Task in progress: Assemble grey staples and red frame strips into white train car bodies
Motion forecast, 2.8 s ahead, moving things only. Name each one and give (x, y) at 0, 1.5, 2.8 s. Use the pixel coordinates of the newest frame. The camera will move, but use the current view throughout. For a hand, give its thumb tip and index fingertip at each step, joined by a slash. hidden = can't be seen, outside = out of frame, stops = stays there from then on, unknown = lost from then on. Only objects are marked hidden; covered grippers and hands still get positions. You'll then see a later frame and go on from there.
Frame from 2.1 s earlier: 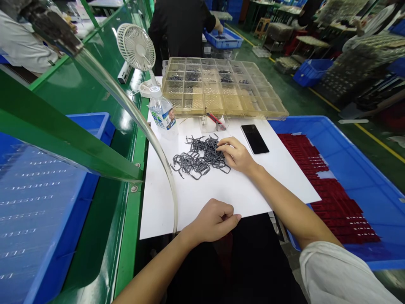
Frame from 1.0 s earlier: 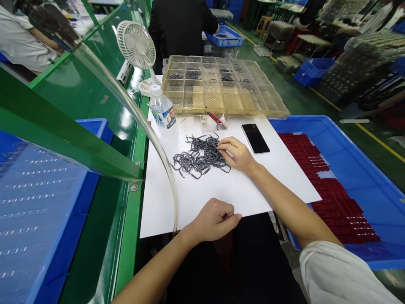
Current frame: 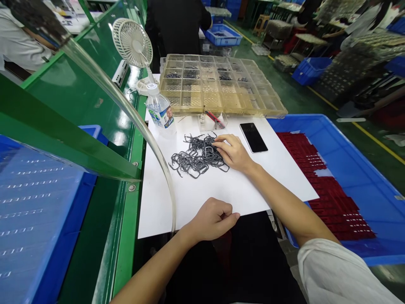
right hand: (218, 148)/(210, 146) (217, 151)/(216, 154) (219, 149)/(220, 150)

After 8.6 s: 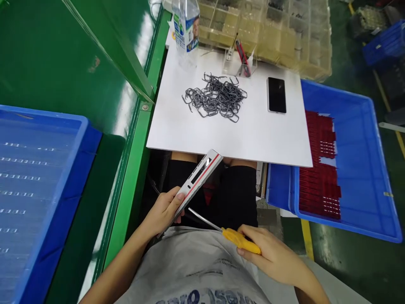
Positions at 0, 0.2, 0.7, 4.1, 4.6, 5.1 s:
yellow air blow gun: (239, 241) (256, 224) (230, 253) hidden hidden hidden
red frame strip: hidden hidden hidden (329, 190) (366, 162) (263, 144)
right hand: (237, 244)/(243, 245) (240, 231)/(243, 235) (233, 251)/(239, 251) (340, 194)/(334, 198) (391, 185)/(380, 189) (272, 132)/(271, 134)

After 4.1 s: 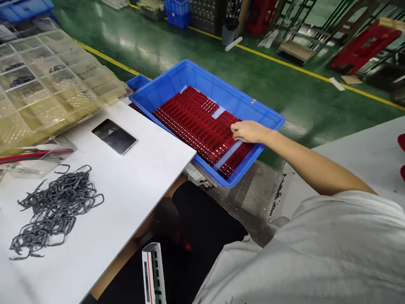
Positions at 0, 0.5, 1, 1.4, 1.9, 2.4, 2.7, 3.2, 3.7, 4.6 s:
white train car body: hidden hidden hidden outside outside (90, 238) (109, 224) (113, 220) (118, 213) outside
red frame strip: (229, 142) (185, 145) (139, 194) (111, 210) (110, 231) (129, 213) hidden hidden hidden hidden
right hand: (234, 138)/(237, 142) (208, 148)/(213, 150) (125, 186)/(135, 179) (108, 225)/(108, 206) (97, 253)/(107, 228) (147, 190)/(141, 171) (149, 184)/(144, 172) (150, 186)/(147, 172) (144, 194)/(139, 177) (195, 282)/(172, 253)

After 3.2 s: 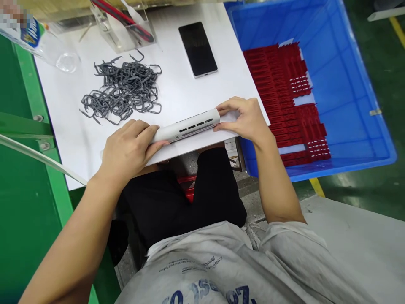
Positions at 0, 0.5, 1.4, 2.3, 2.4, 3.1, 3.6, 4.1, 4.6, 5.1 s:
white train car body: (166, 135) (173, 131) (173, 234) (167, 241) (165, 240) (159, 230) (153, 230) (152, 238) (157, 235) (156, 243)
left hand: (167, 142)/(160, 132) (174, 141)/(164, 131) (135, 257)/(131, 239) (121, 266)/(124, 239) (118, 261)/(116, 240) (110, 254)/(102, 236) (108, 254)/(97, 240) (167, 239)/(164, 216) (168, 239)/(162, 223) (172, 249)/(173, 231)
right hand: (209, 128)/(211, 112) (208, 131)/(207, 111) (216, 232)/(204, 197) (190, 249)/(188, 220) (187, 248)/(182, 217) (187, 229)/(183, 203) (189, 228)/(191, 203) (171, 240)/(174, 208) (169, 244)/(172, 215) (187, 231)/(181, 214)

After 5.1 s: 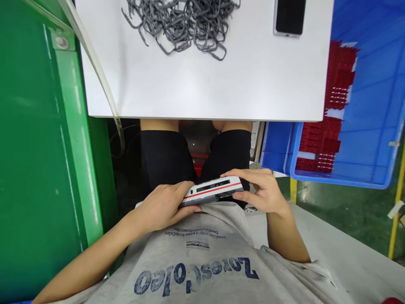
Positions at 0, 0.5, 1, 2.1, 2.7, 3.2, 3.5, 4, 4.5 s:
white train car body: (187, 197) (180, 216) (161, 187) (161, 174) (163, 186) (178, 196) (184, 197) (189, 193) (189, 189)
left hand: (201, 206)/(195, 192) (192, 244)/(199, 219) (180, 211)/(174, 184) (180, 180)/(168, 187) (184, 195)/(178, 193) (193, 212)/(188, 205) (192, 212)/(188, 207) (192, 205)/(187, 202) (187, 200)/(185, 197)
right hand: (230, 192)/(224, 176) (215, 238)/(206, 204) (219, 58)/(217, 59) (219, 72)/(213, 68) (183, 182)/(158, 161) (202, 189)/(188, 178) (207, 195)/(201, 184) (213, 195)/(201, 185) (208, 192)/(199, 180)

